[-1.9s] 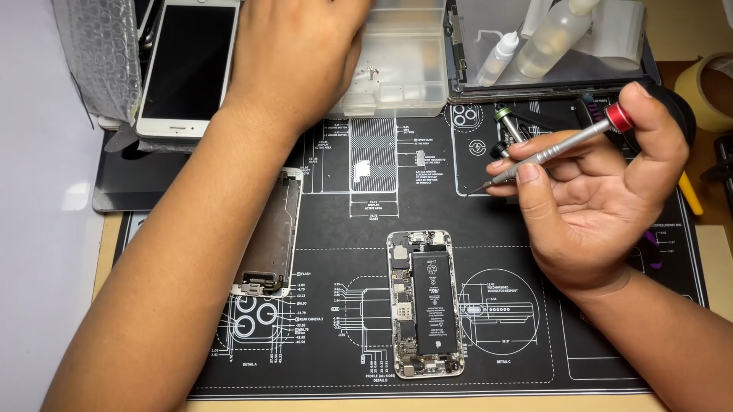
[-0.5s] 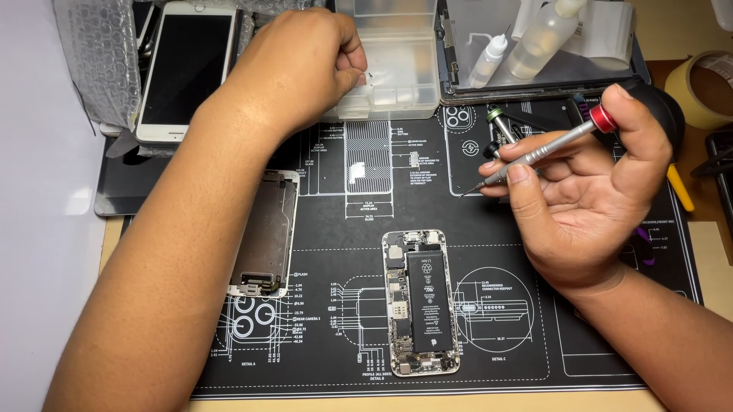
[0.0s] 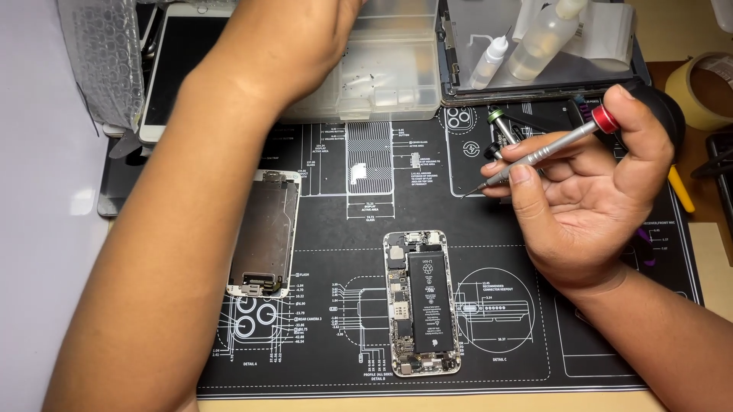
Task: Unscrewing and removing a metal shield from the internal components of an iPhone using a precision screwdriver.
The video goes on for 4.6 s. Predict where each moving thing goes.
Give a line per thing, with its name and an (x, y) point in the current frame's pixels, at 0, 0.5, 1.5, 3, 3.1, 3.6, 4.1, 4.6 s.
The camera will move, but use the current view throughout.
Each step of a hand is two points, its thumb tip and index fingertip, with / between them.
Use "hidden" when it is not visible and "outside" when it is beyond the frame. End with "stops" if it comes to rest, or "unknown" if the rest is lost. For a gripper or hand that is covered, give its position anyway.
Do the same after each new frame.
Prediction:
silver precision screwdriver with red cap: (544, 151) (546, 152) (548, 152) (538, 158) (538, 157) (527, 164) (506, 174) (487, 185)
translucent plastic parts box with hinged lid: (364, 69) (368, 69) (351, 76) stops
left hand: (361, 10)/(367, 19) (371, 11)/(371, 7) (384, 179)/(396, 179) (393, 228)/(393, 251) (392, 229)/(392, 251) (387, 231)/(389, 246) (402, 230)/(399, 235) (400, 233)/(398, 240)
right hand: (520, 166)/(613, 102) (520, 167)/(616, 102) (522, 166)/(619, 101) (521, 167)/(611, 105) (520, 168)/(609, 105) (509, 175)/(591, 112) (490, 190)/(556, 127) (472, 203)/(528, 140)

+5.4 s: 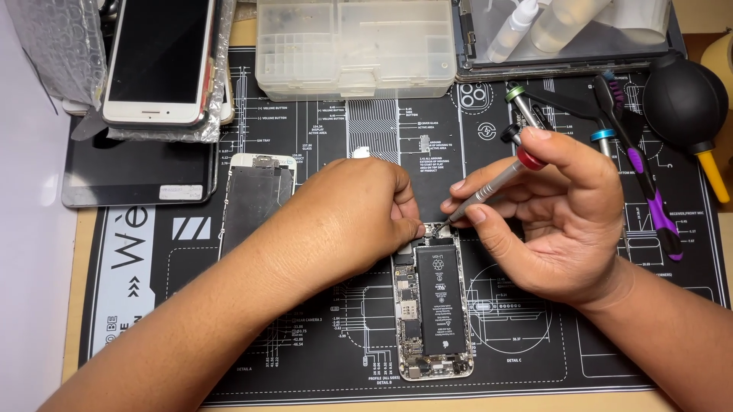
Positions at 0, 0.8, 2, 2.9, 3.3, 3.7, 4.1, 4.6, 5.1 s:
silver precision screwdriver with red cap: (494, 188) (488, 191) (482, 198) (473, 210) (462, 224) stops
right hand: (472, 214)/(530, 141) (475, 213)/(524, 146) (464, 220)/(517, 152) (458, 235)/(503, 181) (449, 243)/(488, 212) (458, 233)/(479, 207) (453, 232)/(478, 200) (445, 230)/(478, 205) (442, 236)/(479, 210)

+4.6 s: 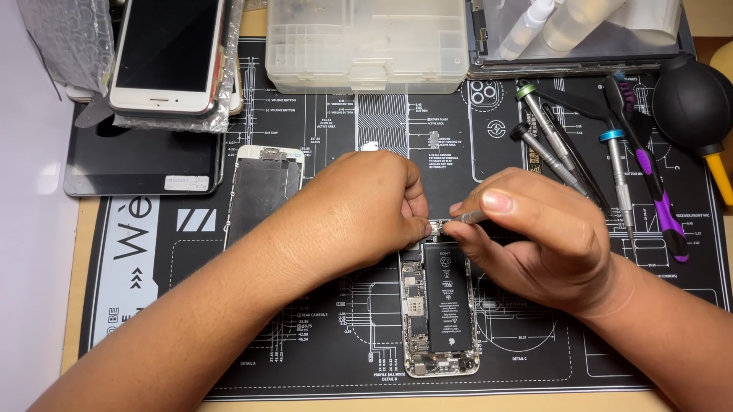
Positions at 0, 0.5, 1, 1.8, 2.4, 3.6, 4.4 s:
silver precision screwdriver with red cap: (471, 216) (471, 217) (470, 218) (459, 228) (466, 228) (471, 220) (467, 220)
left hand: (416, 226)/(416, 232) (416, 215)/(413, 229) (416, 225)/(416, 231) (415, 224)/(414, 232) (413, 225)/(415, 232) (422, 230)/(416, 232) (399, 210)/(409, 231)
right hand: (456, 227)/(495, 201) (453, 233)/(495, 206) (455, 226)/(492, 204) (445, 239)/(483, 224) (464, 241)/(493, 223) (456, 229)/(494, 207) (451, 234)/(492, 206)

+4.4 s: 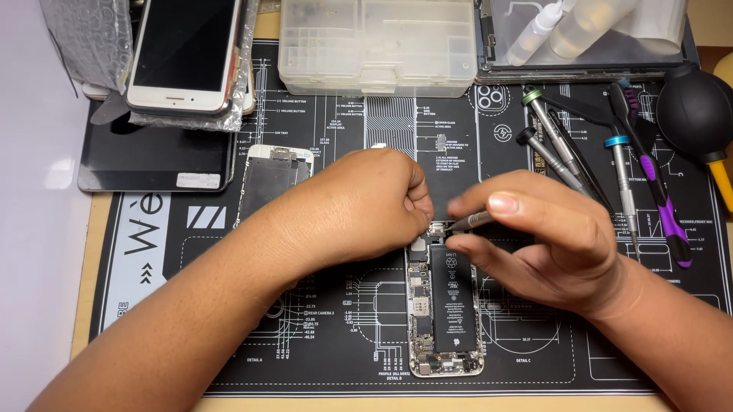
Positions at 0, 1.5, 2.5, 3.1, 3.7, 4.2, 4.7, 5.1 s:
silver precision screwdriver with red cap: (475, 220) (504, 211) (481, 268) (485, 260) (492, 240) (540, 178) (597, 116) (560, 125)
left hand: (407, 210)/(416, 231) (421, 224)/(421, 233) (415, 220)/(420, 233) (412, 217)/(420, 232) (413, 219)/(421, 234) (406, 212)/(420, 231) (413, 204)/(417, 225) (415, 201)/(416, 220)
right hand: (459, 234)/(502, 206) (487, 229)/(550, 184) (480, 301)/(467, 252) (496, 287)/(461, 240) (480, 247)/(524, 247) (521, 190)/(613, 130) (577, 118)/(685, 52) (546, 135)/(627, 65)

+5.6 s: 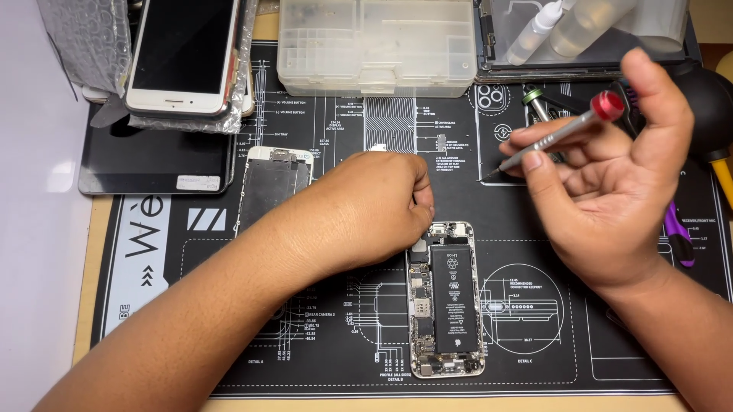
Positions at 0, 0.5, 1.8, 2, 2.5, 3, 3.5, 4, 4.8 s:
silver precision screwdriver with red cap: (554, 137) (530, 216) (578, 130) stops
left hand: (409, 202)/(416, 221) (412, 202)/(415, 219) (411, 203)/(414, 222) (411, 203)/(413, 223) (412, 202)/(414, 221) (411, 202)/(414, 221) (411, 202)/(416, 221) (425, 217)/(419, 227) (432, 230)/(419, 231)
right hand: (532, 153)/(629, 67) (490, 201)/(484, 192) (534, 148)/(649, 67) (532, 149)/(643, 70) (530, 149)/(634, 71) (532, 148)/(637, 68) (532, 146)/(642, 64) (535, 150)/(651, 66) (530, 147)/(641, 64)

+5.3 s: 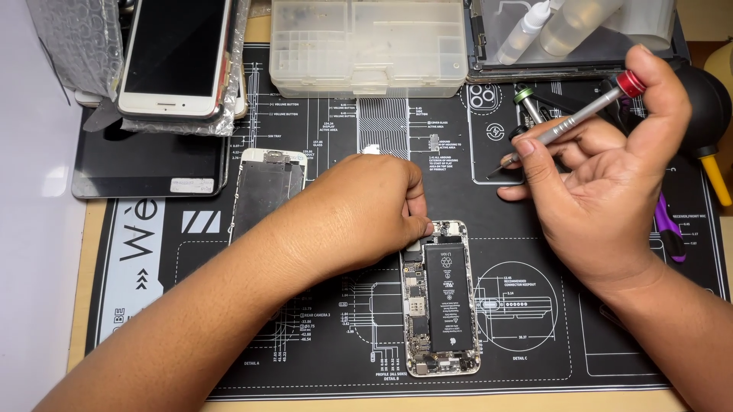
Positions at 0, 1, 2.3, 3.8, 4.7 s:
silver precision screwdriver with red cap: (568, 125) (564, 130) (563, 128) (500, 203) (475, 223)
right hand: (522, 145)/(632, 61) (519, 147)/(629, 64) (520, 144)/(615, 65) (456, 227)/(535, 162) (457, 238)/(499, 198)

